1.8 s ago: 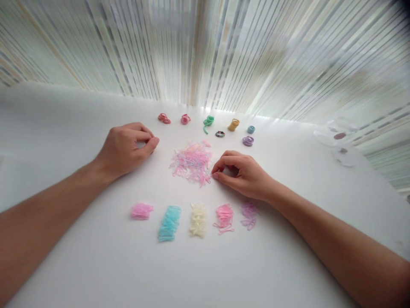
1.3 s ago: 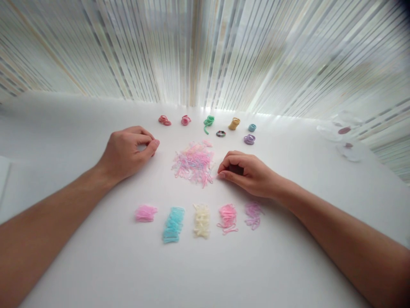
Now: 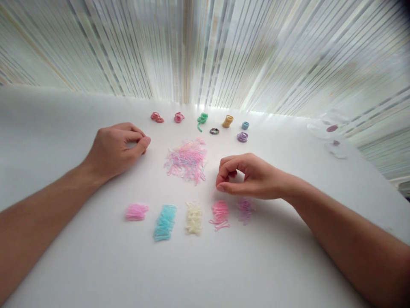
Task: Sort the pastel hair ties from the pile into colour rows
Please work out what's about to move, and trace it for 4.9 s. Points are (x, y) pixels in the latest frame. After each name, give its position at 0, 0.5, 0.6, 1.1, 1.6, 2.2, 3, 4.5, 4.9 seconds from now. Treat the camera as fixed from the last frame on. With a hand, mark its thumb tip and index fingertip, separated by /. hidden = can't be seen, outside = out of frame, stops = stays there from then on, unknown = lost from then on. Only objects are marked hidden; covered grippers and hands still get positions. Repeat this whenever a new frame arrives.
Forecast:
pink hair tie: (215, 194) (222, 217) (222, 217) hidden hidden hidden hidden hidden hidden
right hand: (220, 189)/(223, 192) (229, 209)/(231, 217) (229, 209)/(231, 217) (230, 207)/(228, 216) (218, 168)/(221, 172) (211, 174)/(204, 171) (213, 179)/(210, 181) (214, 167)/(212, 172) (214, 167)/(215, 173)

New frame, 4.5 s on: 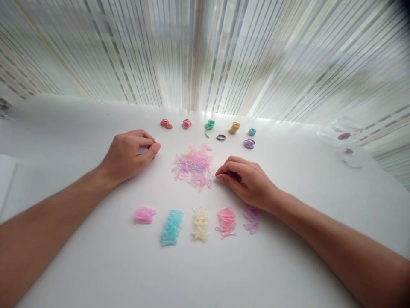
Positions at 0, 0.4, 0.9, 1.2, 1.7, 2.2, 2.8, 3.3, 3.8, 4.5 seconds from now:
light blue hair tie: (213, 177) (215, 175) (218, 176) (219, 174) (219, 169) (218, 173) (219, 176) (219, 176) (218, 175) (178, 217)
right hand: (221, 173)/(219, 178) (221, 173)/(221, 178) (225, 172)/(229, 180) (226, 172)/(229, 180) (226, 171)/(225, 176) (226, 172)/(224, 175) (228, 178)/(226, 177) (227, 179)/(227, 182) (227, 177)/(227, 182) (188, 213)/(187, 223)

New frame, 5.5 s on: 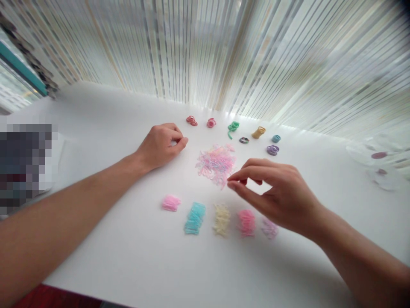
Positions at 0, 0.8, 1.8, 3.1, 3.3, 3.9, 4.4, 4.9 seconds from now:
cream hair tie: hidden hidden (236, 172) (239, 175) (235, 187) (224, 213) hidden hidden
right hand: (232, 180)/(230, 187) (243, 169)/(237, 167) (240, 172)/(238, 173) (242, 176)/(245, 180) (240, 185)/(243, 192) (232, 210)/(231, 219) (236, 207)/(234, 213) (246, 167)/(245, 170)

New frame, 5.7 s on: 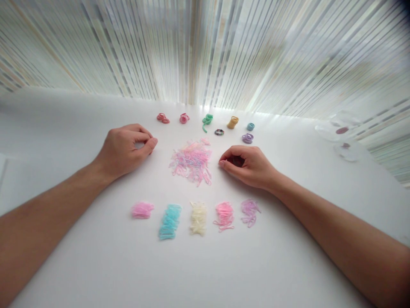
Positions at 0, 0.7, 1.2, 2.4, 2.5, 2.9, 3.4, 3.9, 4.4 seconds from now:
lilac hair tie: hidden hidden (210, 168) (208, 173) (208, 173) (218, 164) (262, 159) (249, 172) (251, 171)
right hand: (221, 164)/(221, 166) (212, 172)/(214, 173) (217, 169)/(215, 171) (215, 174)/(213, 178) (215, 173)/(213, 177) (227, 165)/(226, 170) (259, 161)/(265, 167) (252, 174)/(257, 181) (255, 172)/(259, 179)

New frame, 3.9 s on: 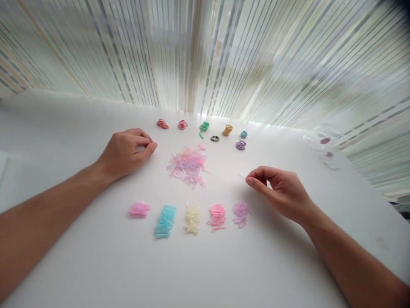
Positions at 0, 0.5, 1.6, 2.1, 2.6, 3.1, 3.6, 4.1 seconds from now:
lilac hair tie: (242, 176) (244, 175) (244, 176) (244, 179) (247, 180) (243, 192) (243, 211) hidden
right hand: (244, 178)/(249, 185) (247, 177)/(251, 183) (248, 178)/(252, 184) (249, 181)/(252, 188) (250, 183)/(252, 188) (250, 194)/(254, 201) (251, 209)/(251, 217) (249, 192)/(254, 197)

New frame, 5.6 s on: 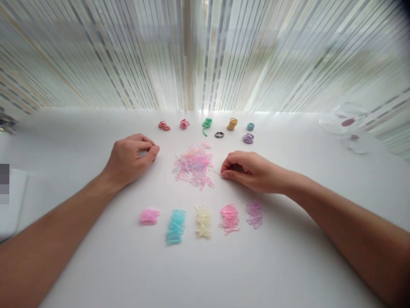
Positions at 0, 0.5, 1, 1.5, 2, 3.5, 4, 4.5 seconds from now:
pale pink-purple hair tie: (217, 173) (221, 178) (220, 177) (225, 193) (226, 197) (223, 186) stops
right hand: (223, 174)/(225, 178) (229, 184)/(227, 180) (227, 179)/(228, 180) (233, 196)/(237, 196) (234, 199)/(239, 200) (231, 191)/(235, 192) (234, 190)/(233, 188) (230, 189)/(232, 191)

